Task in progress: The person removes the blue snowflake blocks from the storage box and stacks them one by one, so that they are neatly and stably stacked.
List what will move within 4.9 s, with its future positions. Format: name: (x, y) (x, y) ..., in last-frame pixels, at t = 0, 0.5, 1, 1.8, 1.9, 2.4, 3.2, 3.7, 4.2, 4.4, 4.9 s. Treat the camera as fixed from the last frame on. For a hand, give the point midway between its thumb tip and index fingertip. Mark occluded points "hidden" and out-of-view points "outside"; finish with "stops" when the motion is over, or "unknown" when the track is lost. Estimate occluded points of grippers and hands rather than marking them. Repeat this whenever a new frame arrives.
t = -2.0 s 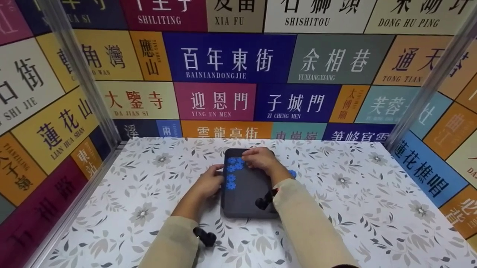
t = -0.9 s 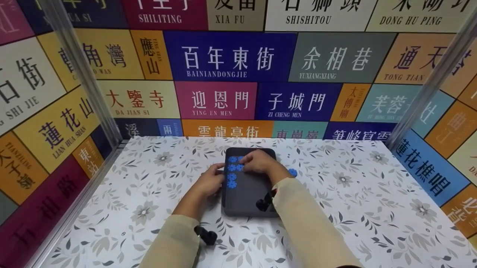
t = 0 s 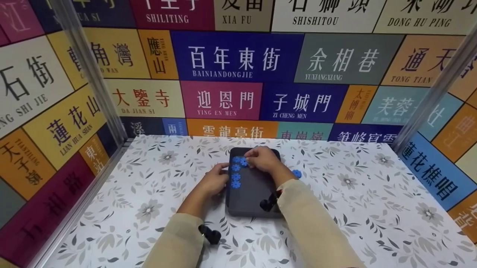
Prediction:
blue snowflake block: (244, 162) (246, 152) (271, 154) (296, 166) (296, 168) (297, 172) stops
right hand: (251, 155) (253, 146) (278, 148) (303, 160) (304, 161) (304, 164) (305, 165) (301, 157) (271, 148) (263, 145) (255, 138)

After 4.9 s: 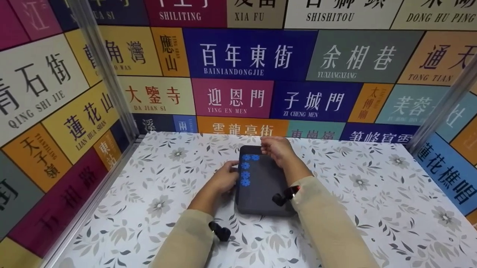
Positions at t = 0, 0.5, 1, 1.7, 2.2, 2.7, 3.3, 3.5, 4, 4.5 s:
blue snowflake block: (255, 158) (255, 158) (255, 158) (255, 158) (255, 157) (255, 153) (286, 151) (294, 153) (308, 161) (308, 167)
right hand: (265, 137) (264, 145) (262, 151) (262, 154) (262, 154) (262, 148) (293, 145) (302, 147) (314, 157) (315, 163)

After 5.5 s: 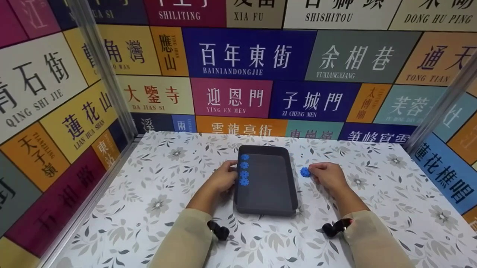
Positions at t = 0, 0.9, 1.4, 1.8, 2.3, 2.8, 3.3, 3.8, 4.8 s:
blue snowflake block: (244, 182) (244, 182) (244, 182) (244, 182) (244, 182) (244, 182) (244, 182) (244, 182) (245, 168)
right hand: (313, 164) (307, 158) (285, 154) (266, 153) (252, 157) (251, 167) (251, 174) (250, 177) (252, 160)

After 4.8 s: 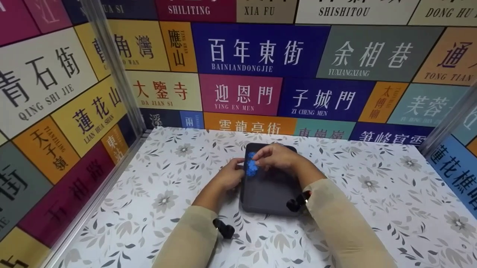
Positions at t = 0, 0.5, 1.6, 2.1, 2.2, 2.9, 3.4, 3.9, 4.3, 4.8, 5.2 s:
blue snowflake block: (252, 167) (274, 158) (316, 168) stops
right hand: (259, 159) (281, 152) (323, 162) (323, 163) (323, 163) (324, 164) (319, 159) (302, 156) (287, 149) (267, 143) (262, 147)

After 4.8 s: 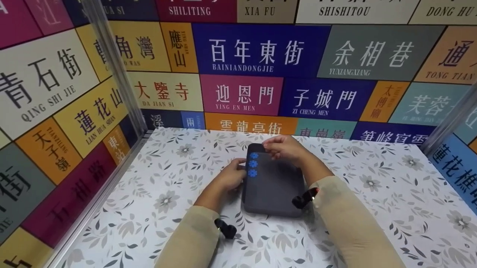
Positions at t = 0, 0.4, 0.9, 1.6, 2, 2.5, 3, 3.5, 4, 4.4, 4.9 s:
blue snowflake block: (253, 173) (253, 173) (253, 173) (251, 173) (253, 172) (255, 171) (258, 166) (282, 158) (307, 162) (317, 165) (316, 169)
right hand: (268, 143) (263, 147) (260, 160) (259, 168) (261, 168) (260, 165) (263, 158) (289, 151) (315, 155) (324, 159) (325, 162)

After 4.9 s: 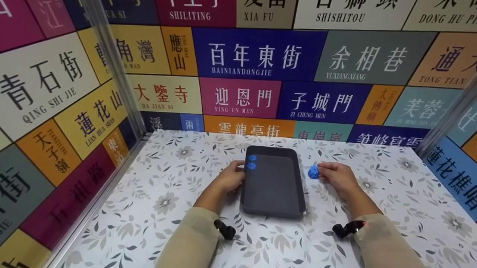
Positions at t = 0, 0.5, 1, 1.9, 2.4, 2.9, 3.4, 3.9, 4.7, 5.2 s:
right hand: (322, 164) (321, 164) (322, 164) (292, 153) (271, 146) (262, 145) (260, 146) (259, 157) (258, 162) (261, 155)

